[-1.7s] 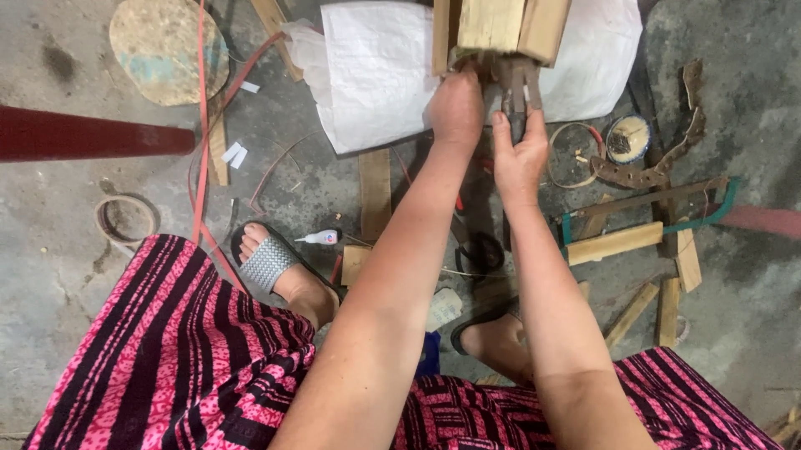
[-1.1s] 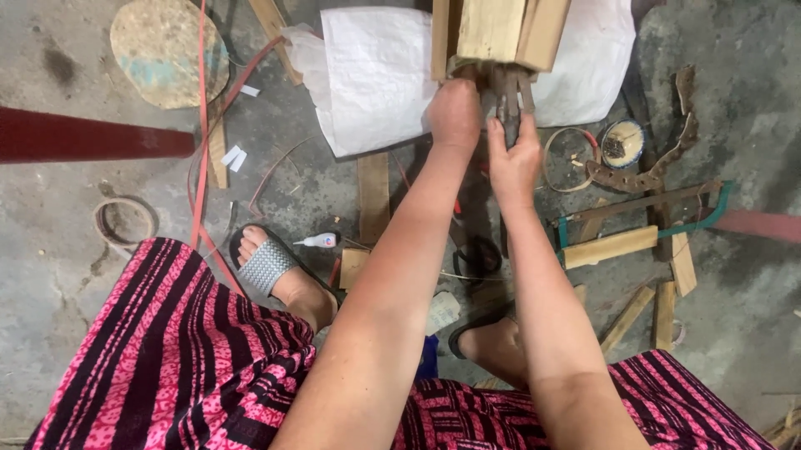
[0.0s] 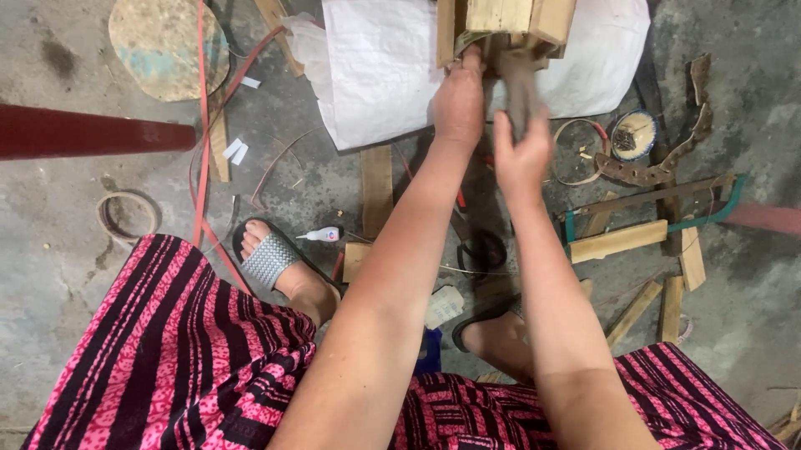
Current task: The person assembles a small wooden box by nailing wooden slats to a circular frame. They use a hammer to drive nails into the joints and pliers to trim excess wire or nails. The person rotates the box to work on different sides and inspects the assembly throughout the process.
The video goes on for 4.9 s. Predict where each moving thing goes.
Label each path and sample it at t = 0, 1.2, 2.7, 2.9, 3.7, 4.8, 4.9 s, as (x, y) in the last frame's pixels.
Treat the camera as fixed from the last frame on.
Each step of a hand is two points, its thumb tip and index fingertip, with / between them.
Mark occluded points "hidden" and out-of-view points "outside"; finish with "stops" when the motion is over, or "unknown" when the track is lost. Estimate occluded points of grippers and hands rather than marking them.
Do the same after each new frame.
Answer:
wooden slat box with ring frame: (503, 27) (497, 18) (510, 0) (510, 2) (505, 3) (578, 52) (578, 61)
claw hammer: (518, 106) (492, 206) (505, 225) (505, 225) (505, 225) hidden hidden
left hand: (467, 81)/(472, 50) (461, 56)/(482, 50) (466, 68)/(487, 63) (464, 71)/(487, 62) (461, 66)/(492, 39) (507, 97)/(495, 80) (497, 106)/(484, 96)
right hand: (502, 113)/(530, 85) (479, 197)/(489, 203) outside outside outside (593, 153)/(608, 152) (631, 192)/(655, 168)

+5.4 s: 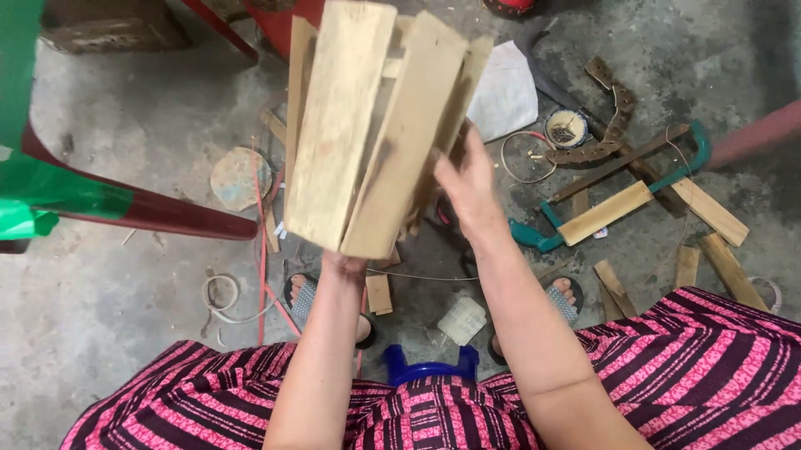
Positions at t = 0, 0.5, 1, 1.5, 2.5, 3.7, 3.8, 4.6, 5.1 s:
wooden slat box with ring frame: (379, 131) (399, 136) (412, 145) (391, 143) (395, 141) (387, 184) (391, 183) (417, 174) (418, 159)
left hand: (368, 167)/(369, 162) (354, 218)/(358, 208) (367, 221)/(374, 207) (370, 218)/(382, 202) (369, 219)/(379, 214) (352, 200)/(372, 180) (348, 203)/(369, 184) (337, 168)/(366, 152) (306, 164)/(340, 141)
right hand: (421, 145)/(447, 104) (446, 158)/(466, 120) (483, 154)/(474, 104) (475, 152)/(503, 96) (490, 162)/(503, 107) (501, 171)/(486, 118) (521, 171)/(499, 117) (467, 175)/(473, 156) (457, 180)/(464, 157)

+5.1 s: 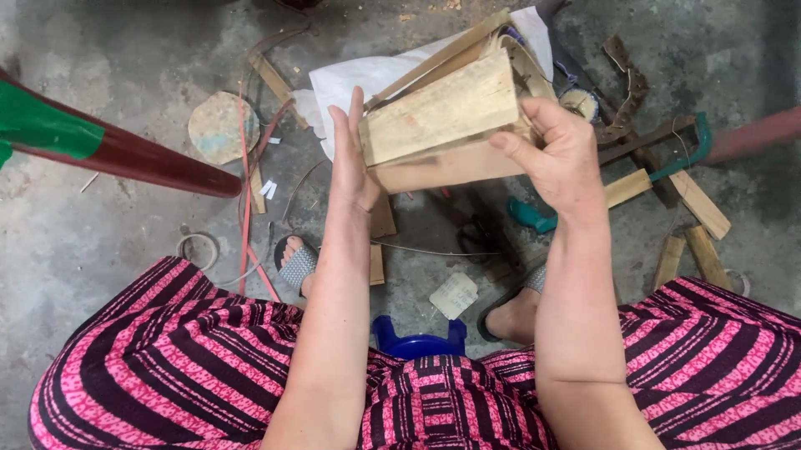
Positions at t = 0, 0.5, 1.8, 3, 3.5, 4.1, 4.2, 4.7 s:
wooden slat box with ring frame: (451, 112) (472, 111) (457, 145) (447, 152) (438, 144) (416, 150) (406, 154) (378, 173)
claw hammer: (498, 231) (498, 231) (498, 231) (498, 231) (498, 231) (498, 231) (498, 231) (480, 193)
left hand: (324, 105)/(357, 86) (346, 138)/(381, 115) (362, 140)/(398, 135) (409, 196)/(406, 196) (407, 192)/(389, 181) (383, 174)/(369, 150) (373, 168)/(363, 147) (345, 181)/(335, 153)
right hand: (494, 140)/(504, 115) (435, 136)/(463, 126) (423, 191)/(442, 165) (393, 174)/(410, 163) (395, 157)/(406, 140) (547, 128)/(542, 123) (513, 155)/(508, 153) (452, 198)/(458, 197)

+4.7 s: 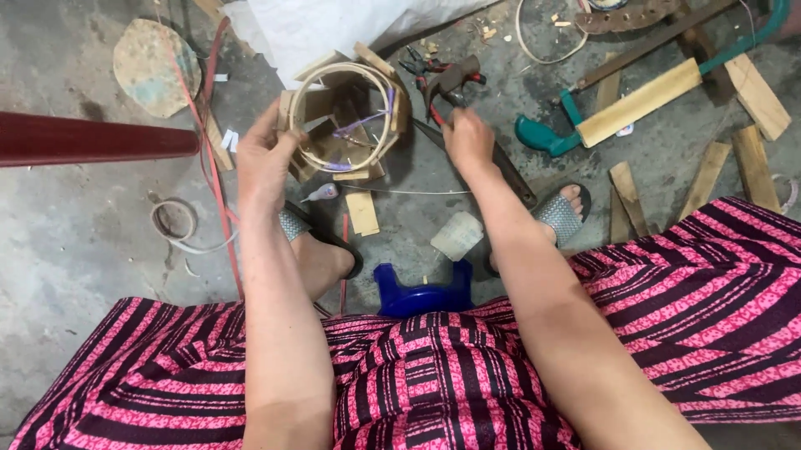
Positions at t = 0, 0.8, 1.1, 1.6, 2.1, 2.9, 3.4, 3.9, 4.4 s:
wooden slat box with ring frame: (344, 116) (351, 115) (349, 113) (353, 108) (347, 114) (355, 111) (372, 120) (376, 116) (387, 121)
claw hammer: (473, 129) (598, 112) (666, 150) (633, 185) stops
red-handled pliers: (432, 82) (432, 82) (432, 82) (432, 82) (432, 82) (419, 98) (380, 75) (409, 65) (414, 98)
black scissors: (471, 162) (471, 162) (471, 162) (471, 162) (467, 153) (468, 184) stops
left hand: (304, 133)/(285, 97) (311, 126)/(293, 91) (308, 124)/(293, 92) (311, 125)/(295, 89) (310, 131)/(288, 97) (314, 127)/(297, 90) (322, 125)/(320, 82) (317, 115)/(268, 87) (347, 136)/(312, 89)
right hand: (444, 127)/(452, 124) (574, 115)/(596, 104) (641, 153)/(658, 157) (529, 78)/(528, 70) (467, 168)/(481, 159) (449, 106)/(458, 112) (460, 55)/(466, 46) (437, 66)/(446, 64) (453, 78)/(452, 96)

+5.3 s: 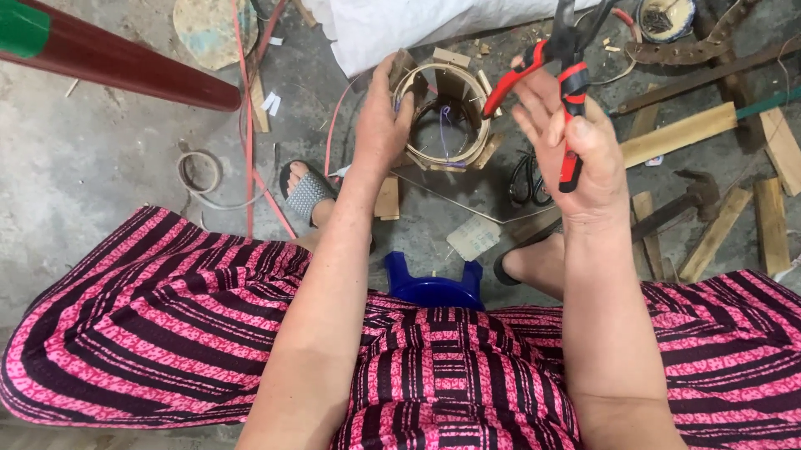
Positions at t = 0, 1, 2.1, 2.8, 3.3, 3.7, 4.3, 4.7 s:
wooden slat box with ring frame: (442, 112) (437, 112) (449, 116) (452, 113) (457, 114) (459, 116) (464, 123) (464, 123)
red-handled pliers: (557, 69) (545, 51) (446, 113) (438, 125) (441, 131) (443, 125) (446, 129) (449, 131)
left hand: (408, 94)/(394, 54) (402, 92)/(390, 52) (418, 93)/(405, 53) (412, 93)/(403, 58) (414, 97)/(413, 63) (417, 99)/(417, 64) (423, 102)/(425, 68) (424, 102)/(426, 69)
right hand: (566, 123)/(554, 146) (600, 147)/(562, 160) (465, 115)/(476, 134) (457, 126)/(452, 142) (459, 134)/(451, 150) (460, 148)/(477, 164) (465, 149)/(471, 169) (467, 149)/(482, 170)

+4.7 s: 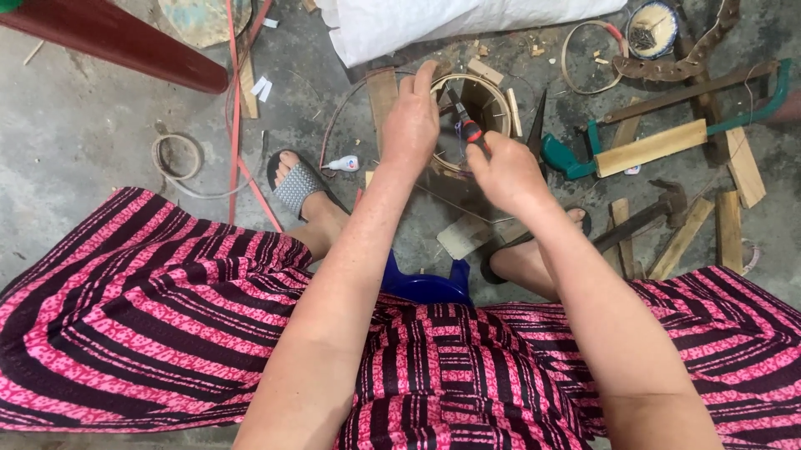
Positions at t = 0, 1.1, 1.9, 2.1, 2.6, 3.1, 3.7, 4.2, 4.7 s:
wooden slat box with ring frame: (468, 120) (470, 122) (472, 120) (472, 120) (446, 98) (450, 110) (451, 106) (463, 113) (457, 120)
red-handled pliers: (467, 125) (473, 141) (469, 145) (466, 147) (509, 147) (629, 90) (581, 85) (518, 119) hidden
left hand: (430, 96)/(434, 63) (432, 99)/(438, 64) (433, 97)/(438, 64) (431, 100)/(438, 63) (403, 76)/(396, 43) (411, 88)/(400, 50) (417, 87)/(404, 44) (427, 114)/(422, 59) (428, 122)/(408, 57)
right hand: (472, 145)/(485, 168) (477, 144)/(467, 160) (477, 146)/(463, 155) (474, 145)/(459, 154) (513, 150)/(495, 153) (623, 83)/(612, 96) (584, 86)/(574, 95) (539, 73)/(542, 71) (407, 67)/(409, 73)

